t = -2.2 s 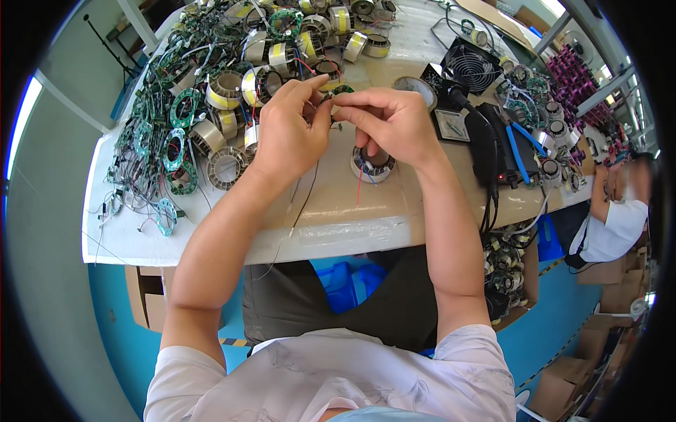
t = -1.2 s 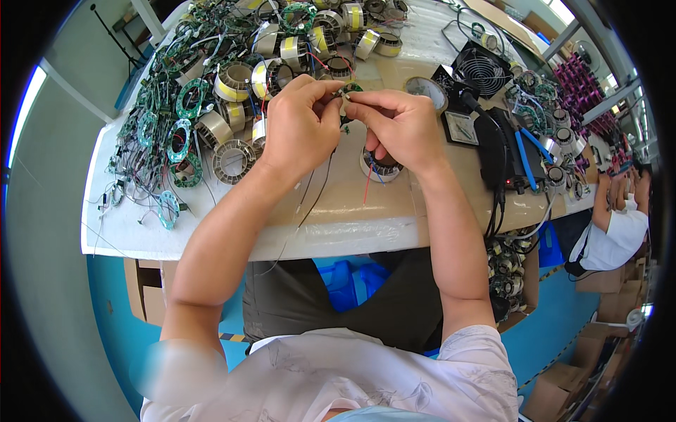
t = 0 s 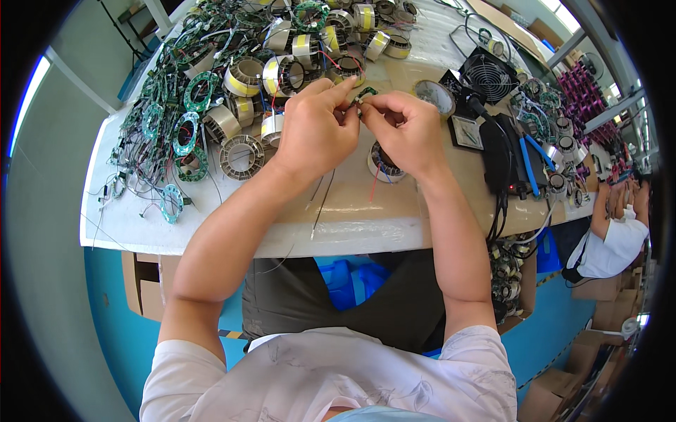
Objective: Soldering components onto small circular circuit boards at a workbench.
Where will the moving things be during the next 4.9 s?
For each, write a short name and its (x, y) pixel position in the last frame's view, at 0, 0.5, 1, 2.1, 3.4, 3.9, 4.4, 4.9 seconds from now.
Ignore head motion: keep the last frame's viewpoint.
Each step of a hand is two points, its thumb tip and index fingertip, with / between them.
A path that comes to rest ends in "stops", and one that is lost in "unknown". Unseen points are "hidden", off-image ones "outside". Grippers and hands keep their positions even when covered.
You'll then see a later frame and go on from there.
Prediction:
green ring circuit board with wires: (364, 96) (363, 95) (365, 99) (368, 95) (376, 107) (379, 114) (381, 116) (373, 90)
yellow-taped motor stator: (388, 162) (388, 162) (388, 162) (388, 162) (388, 162) (388, 162) (388, 162) (379, 135)
left hand: (350, 108)/(358, 87) (349, 108)/(355, 89) (349, 112)/(359, 93) (353, 108)/(359, 89) (376, 118)/(379, 109) (379, 130)/(384, 118) (374, 137)/(386, 117) (359, 93)/(362, 71)
right hand: (364, 111)/(365, 105) (364, 108)/(367, 103) (361, 114)/(365, 109) (361, 112)/(365, 106) (393, 163)/(380, 148) (407, 160)/(401, 150) (385, 154)/(387, 144) (392, 102)/(386, 101)

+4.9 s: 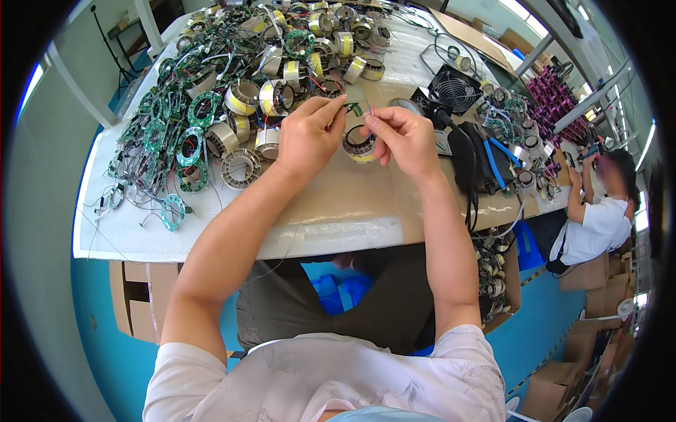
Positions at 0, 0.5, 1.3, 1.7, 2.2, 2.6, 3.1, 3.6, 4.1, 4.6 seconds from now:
green ring circuit board with wires: (354, 109) (358, 108) (360, 111) (359, 113) (360, 114) (360, 113) (361, 111) (362, 109) (372, 124) (373, 125)
yellow-taped motor stator: (361, 145) (359, 148) (365, 152) (362, 153) (361, 154) (359, 154) (361, 153) (360, 153) (371, 155) (370, 154)
left hand: (342, 112)/(345, 93) (345, 117)/(345, 98) (347, 119)/(350, 108) (347, 122)/(350, 110) (348, 116)/(347, 111) (345, 114)/(346, 110) (349, 114)/(349, 111) (350, 116)/(352, 110) (367, 141)/(372, 129) (373, 143)/(378, 127)
right hand: (371, 119)/(365, 118) (356, 122)/(355, 118) (356, 122)/(356, 118) (355, 124)/(354, 121) (362, 120)/(363, 112) (359, 122)/(366, 106) (364, 119)/(365, 124) (364, 118)/(366, 121) (387, 118)/(388, 130) (383, 119)/(377, 114)

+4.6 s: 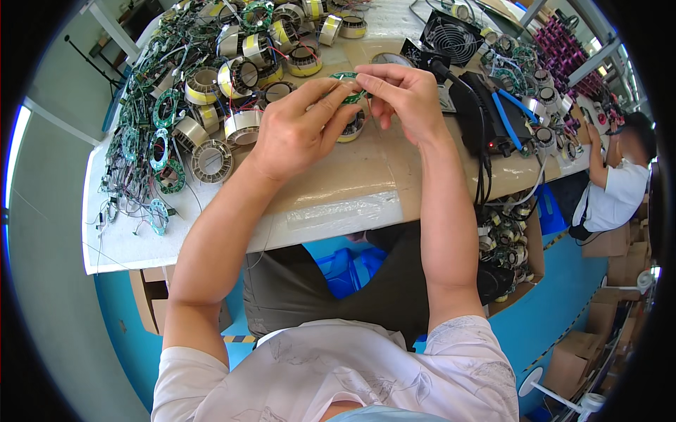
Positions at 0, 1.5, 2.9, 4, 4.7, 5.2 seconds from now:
black soldering iron: (441, 72) (441, 72) (432, 135) (417, 135) (422, 134) (420, 122)
left hand: (351, 108)/(354, 87) (334, 97)/(329, 92) (332, 95)/(327, 90) (325, 96)/(323, 91) stops
right hand: (361, 78)/(357, 74) (364, 78)/(359, 73) (452, 139)/(444, 126) (427, 134)/(429, 128) (435, 133)/(430, 128) (405, 109)/(404, 88)

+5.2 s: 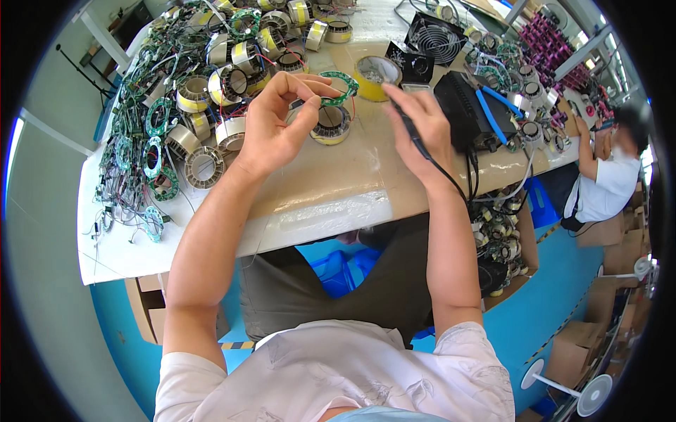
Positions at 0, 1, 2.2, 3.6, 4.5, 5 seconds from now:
black soldering iron: (407, 121) (361, 88) (415, 122) (416, 121) (415, 126) (407, 124)
right hand: (392, 109)/(390, 88) (352, 87)/(340, 68) (443, 123)/(422, 108) (442, 121)/(422, 109) (450, 126)/(425, 113) (438, 125)/(415, 113)

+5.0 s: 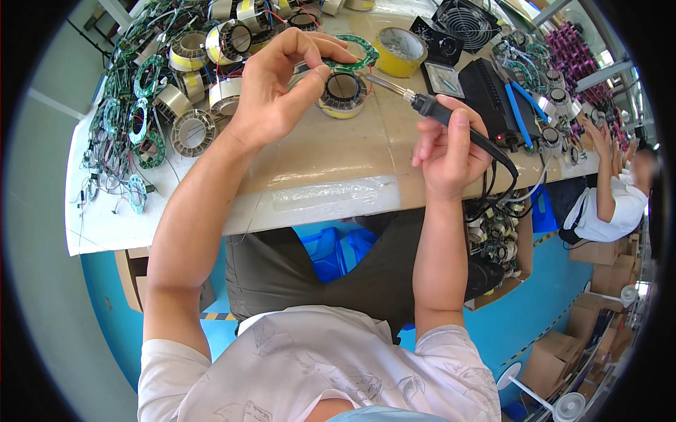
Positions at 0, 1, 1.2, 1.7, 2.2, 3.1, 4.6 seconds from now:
green ring circuit board with wires: (353, 53) (346, 53) (353, 53) (345, 53) (448, 32) hidden hidden
yellow-taped motor stator: (342, 95) (342, 95) (342, 95) (342, 95) (401, 51) hidden hidden
black soldering iron: (433, 109) (465, 98) (477, 80) (453, 53) stops
thin solder wire: (254, 216) (244, 227) (243, 237) (241, 237) (245, 232) (253, 224) hidden
left hand: (324, 73)/(316, 68) (320, 72)/(310, 67) (332, 75)/(323, 67) (320, 71)/(310, 69) (280, 44)/(274, 48) (340, 59)/(333, 60) (296, 82)/(332, 75)
right hand: (463, 115)/(438, 97) (484, 104)/(468, 90) (485, 80)/(482, 75) (362, 99)/(374, 95) (477, 52)/(472, 52) (500, 19)/(498, 19) (364, 45)/(347, 35)

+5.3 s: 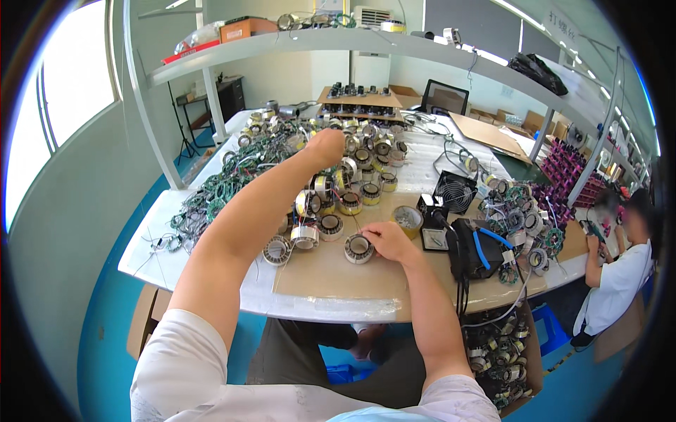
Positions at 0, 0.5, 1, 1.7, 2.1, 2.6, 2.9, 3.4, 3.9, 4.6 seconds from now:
cylindrical motor stator: (359, 249) (358, 248) (368, 248) (381, 260) (380, 261) (377, 264) stops
green ring circuit board with wires: hidden (317, 78) (359, 173) (324, 181) (308, 170) (369, 224) (365, 222) stops
thin solder wire: hidden hidden hidden (296, 290) (289, 275) (291, 312) (291, 313) (290, 313) (293, 311) (300, 313)
left hand: (330, 155)/(330, 155) (312, 84)/(313, 78) (342, 177)/(339, 166) (314, 184)/(314, 176) (292, 171)/(301, 172) (362, 228)/(362, 220) (356, 227)/(359, 213) (353, 223)/(357, 210) (354, 227)/(361, 214) (357, 228)/(360, 215)
right hand: (363, 234)/(359, 234) (364, 230)/(361, 230) (360, 266)/(361, 232) (388, 272)/(371, 249) (389, 276)/(370, 255) (374, 263)/(368, 249) (365, 236)/(361, 233) (365, 226)/(363, 222) stops

